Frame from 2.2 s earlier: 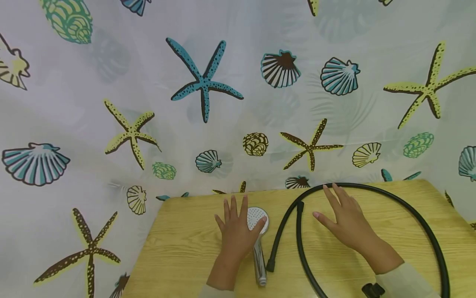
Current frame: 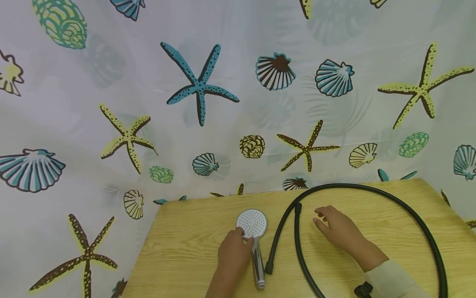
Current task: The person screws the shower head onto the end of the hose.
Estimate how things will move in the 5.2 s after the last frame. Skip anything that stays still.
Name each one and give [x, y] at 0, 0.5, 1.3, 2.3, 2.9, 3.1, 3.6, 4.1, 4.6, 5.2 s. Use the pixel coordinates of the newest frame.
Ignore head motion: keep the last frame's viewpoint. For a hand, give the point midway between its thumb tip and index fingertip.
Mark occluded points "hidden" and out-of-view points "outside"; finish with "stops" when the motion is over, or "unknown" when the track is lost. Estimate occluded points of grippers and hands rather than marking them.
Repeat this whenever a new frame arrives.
left hand: [236, 228] [236, 230] [237, 233] [242, 238] stops
right hand: [294, 209] [291, 209] [290, 210] [285, 212] stops

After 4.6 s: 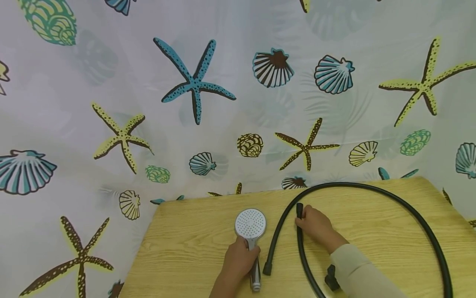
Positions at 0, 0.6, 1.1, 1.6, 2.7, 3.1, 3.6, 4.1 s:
left hand: [239, 238] [239, 238] [239, 237] [238, 237] [241, 236] [242, 235] [241, 231] [241, 228]
right hand: [281, 212] [282, 213] [283, 212] [284, 209] [283, 205] [284, 200] [283, 199] [282, 195]

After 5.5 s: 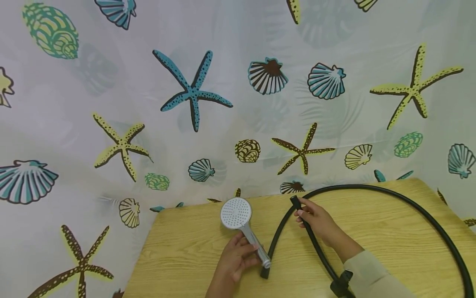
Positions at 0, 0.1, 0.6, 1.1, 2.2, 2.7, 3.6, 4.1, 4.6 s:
chrome shower head: [245, 228] [244, 227] [243, 225] [241, 220] [240, 215] stops
black shower hose: [405, 199] [406, 199] [411, 197] [413, 197] stops
left hand: [238, 228] [239, 228] [238, 225] [237, 220] [238, 215] stops
right hand: [280, 198] [280, 198] [281, 201] [279, 207] [274, 216] [270, 219] [266, 227] [264, 231] [263, 232]

